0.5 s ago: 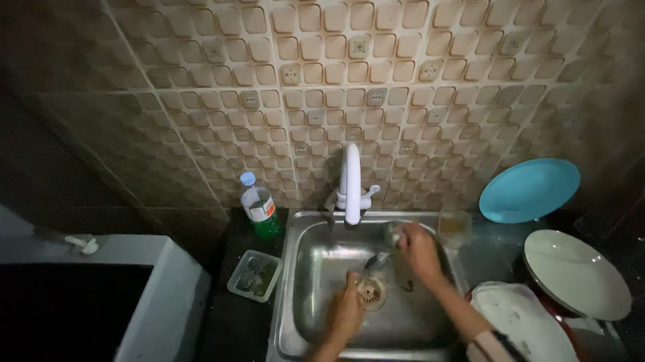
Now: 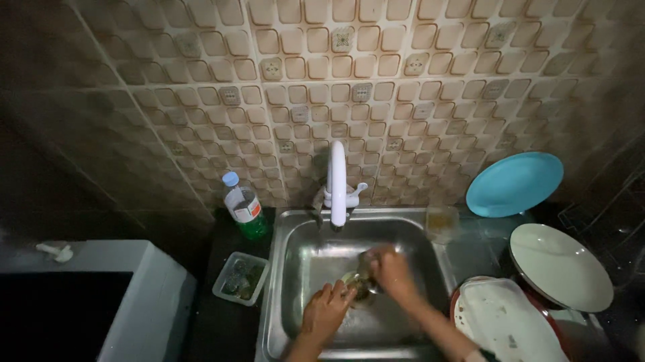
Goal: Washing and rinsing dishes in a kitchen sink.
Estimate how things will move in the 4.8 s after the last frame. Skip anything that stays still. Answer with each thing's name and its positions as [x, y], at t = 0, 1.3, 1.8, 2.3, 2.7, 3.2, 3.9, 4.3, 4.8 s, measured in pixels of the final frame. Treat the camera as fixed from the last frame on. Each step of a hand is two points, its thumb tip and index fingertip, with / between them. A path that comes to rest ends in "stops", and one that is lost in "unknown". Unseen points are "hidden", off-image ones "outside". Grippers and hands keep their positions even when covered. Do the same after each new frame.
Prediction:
bunch of metal spoons: [361, 283] [297, 301] [315, 282] [334, 262] [332, 278] [322, 272] [336, 273] [337, 282] [318, 280]
green dish sponge: [367, 263] [293, 278] [234, 282] stops
left hand: [341, 302]/[349, 287] [289, 327]/[296, 325] unknown
right hand: [370, 265]/[368, 256] [305, 275]/[302, 267] [342, 203]/[337, 198] [329, 265]/[340, 261] [328, 252]/[337, 253] [318, 262]/[328, 263] [315, 282]/[328, 276] [334, 262]/[342, 259] [326, 257]/[328, 255]

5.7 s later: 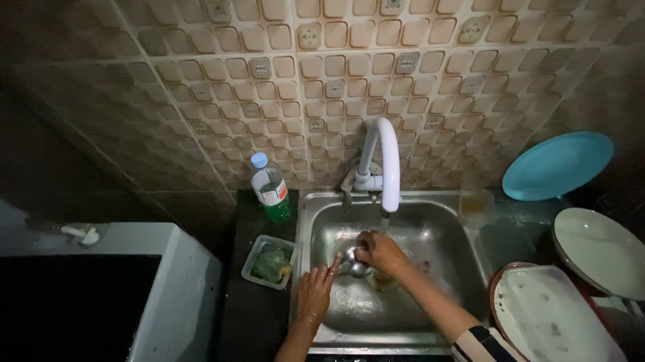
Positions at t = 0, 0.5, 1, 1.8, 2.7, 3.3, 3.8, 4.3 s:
bunch of metal spoons: [352, 263] [356, 257] [378, 241] [350, 270] [641, 291] outside outside outside
left hand: [324, 282]/[337, 256] [334, 279]/[345, 254] [382, 246]/[388, 254] [338, 287]/[341, 281] [582, 317]/[572, 307] outside outside [552, 286]/[555, 281]
right hand: [358, 250]/[360, 242] [355, 254]/[362, 243] [374, 236]/[378, 222] [389, 241]/[391, 238] [613, 310]/[603, 314] outside outside outside

